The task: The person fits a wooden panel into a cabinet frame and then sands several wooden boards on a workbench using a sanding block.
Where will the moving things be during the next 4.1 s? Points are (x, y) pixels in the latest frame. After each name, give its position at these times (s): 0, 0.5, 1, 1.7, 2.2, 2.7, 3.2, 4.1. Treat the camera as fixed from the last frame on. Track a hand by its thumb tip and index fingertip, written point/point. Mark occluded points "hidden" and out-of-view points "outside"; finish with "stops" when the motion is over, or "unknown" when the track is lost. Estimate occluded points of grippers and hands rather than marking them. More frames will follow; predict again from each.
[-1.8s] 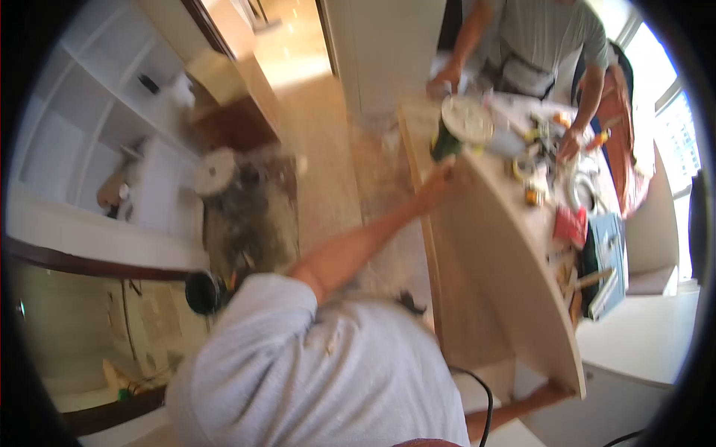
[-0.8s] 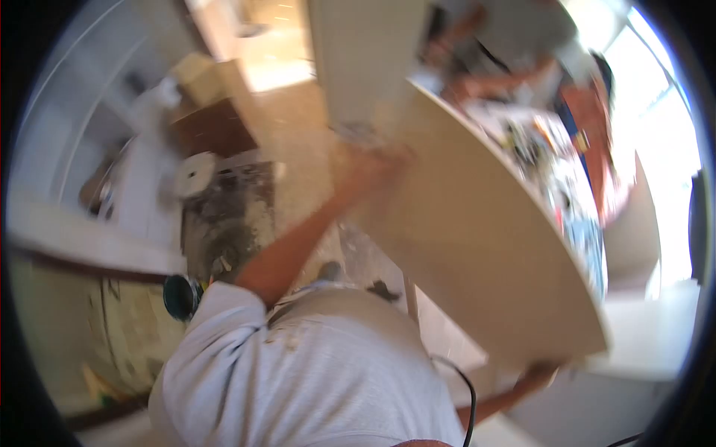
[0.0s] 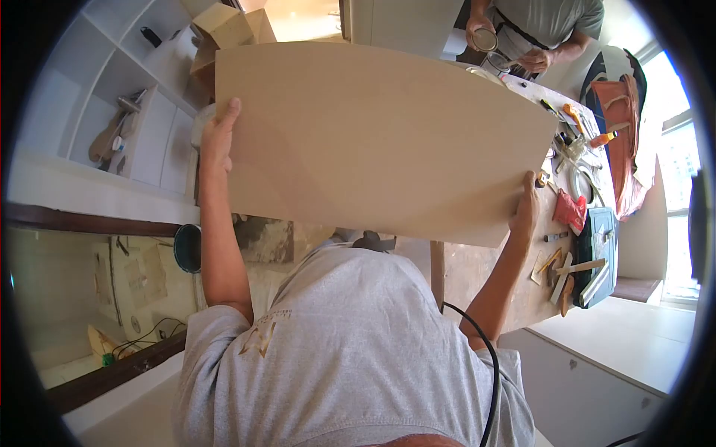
large plywood panel: (378, 140) (387, 142) (403, 148) (440, 172) (290, 158) (211, 110) (226, 102) (106, 55)
left hand: (238, 92)/(237, 101) (249, 95)/(248, 101) (247, 102)/(249, 98) (243, 129)/(239, 114) (143, 220)/(146, 205) (130, 184)/(139, 186) (175, 210)/(169, 219) (45, 116)/(40, 132)
right hand: (534, 170)/(519, 169) (534, 177)/(519, 178) (530, 187)/(517, 189) (522, 218)/(523, 209) (448, 135)/(446, 122) (314, 33)/(315, 44) (283, 35)/(278, 37) outside

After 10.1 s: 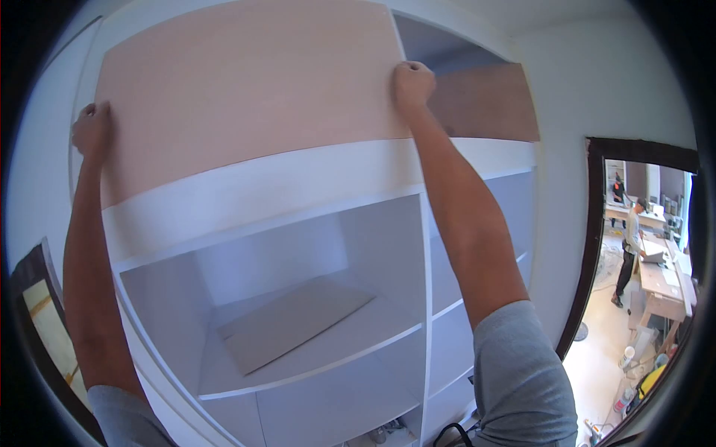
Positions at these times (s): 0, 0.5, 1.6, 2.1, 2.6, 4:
large plywood panel: (248, 84) (233, 91) hidden hidden hidden hidden

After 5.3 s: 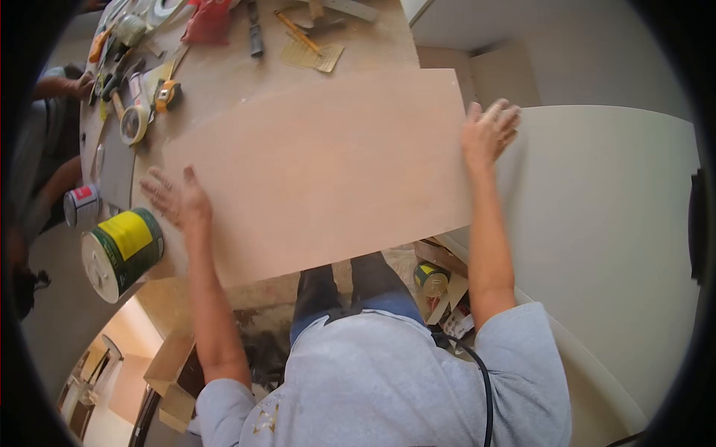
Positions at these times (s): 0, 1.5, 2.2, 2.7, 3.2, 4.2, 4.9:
large plywood panel: (324, 173) (201, 259) (201, 259) (201, 259) hidden hidden hidden
small pale wooden box: (177, 407) (177, 407) (177, 407) (177, 407) (177, 407) (177, 407) (183, 427)
left hand: (202, 153)/(179, 141) (204, 210)/(170, 198) (309, 421)/(316, 416) (337, 408)/(345, 398) (301, 416)/(303, 410) (288, 418)/(292, 409) (262, 394)/(265, 383)
right hand: (461, 99)/(487, 89) (389, 175)/(417, 148) (226, 304)/(207, 285) (217, 400)/(213, 399) (171, 385)/(170, 381) (157, 420)/(158, 409) (168, 424)/(170, 418)

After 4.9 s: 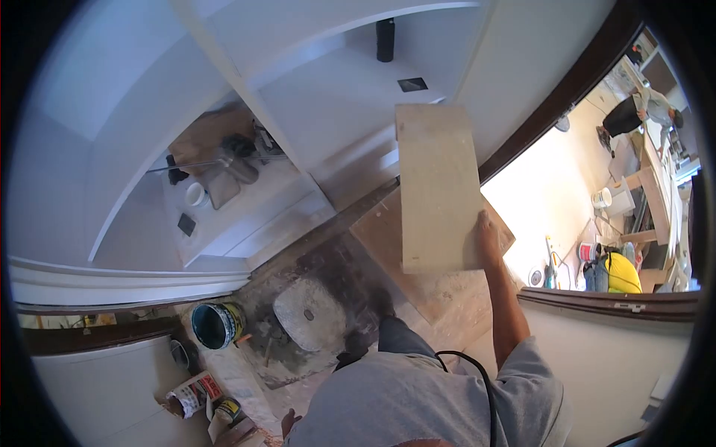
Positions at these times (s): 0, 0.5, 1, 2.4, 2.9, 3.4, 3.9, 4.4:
small pale wooden box: (440, 188) (344, 96) (336, 103) (328, 106) stops
left hand: (290, 403)/(294, 408) (305, 420)/(312, 423) (300, 432)/(299, 429) unknown
right hand: (483, 209)/(471, 216) (374, 83)/(377, 88) (356, 99)/(356, 81) unknown

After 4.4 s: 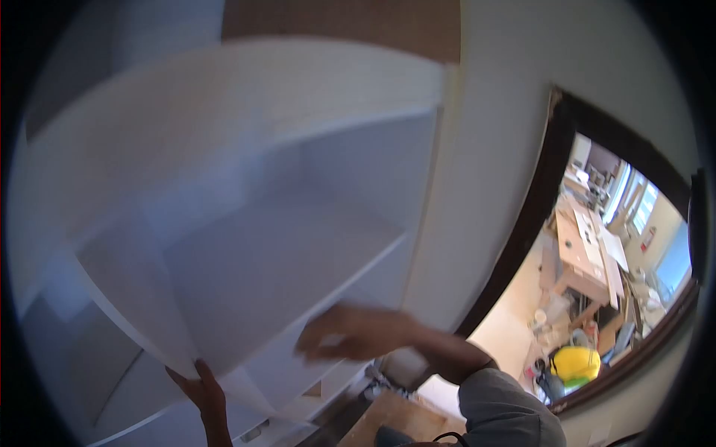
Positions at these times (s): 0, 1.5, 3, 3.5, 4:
smaller brown plywood panel: (347, 20) outside (521, 10) (419, 86) (238, 280)
left hand: (196, 360)/(166, 352) (194, 360)/(171, 350) outside unknown
right hand: (317, 361)/(301, 351) outside unknown

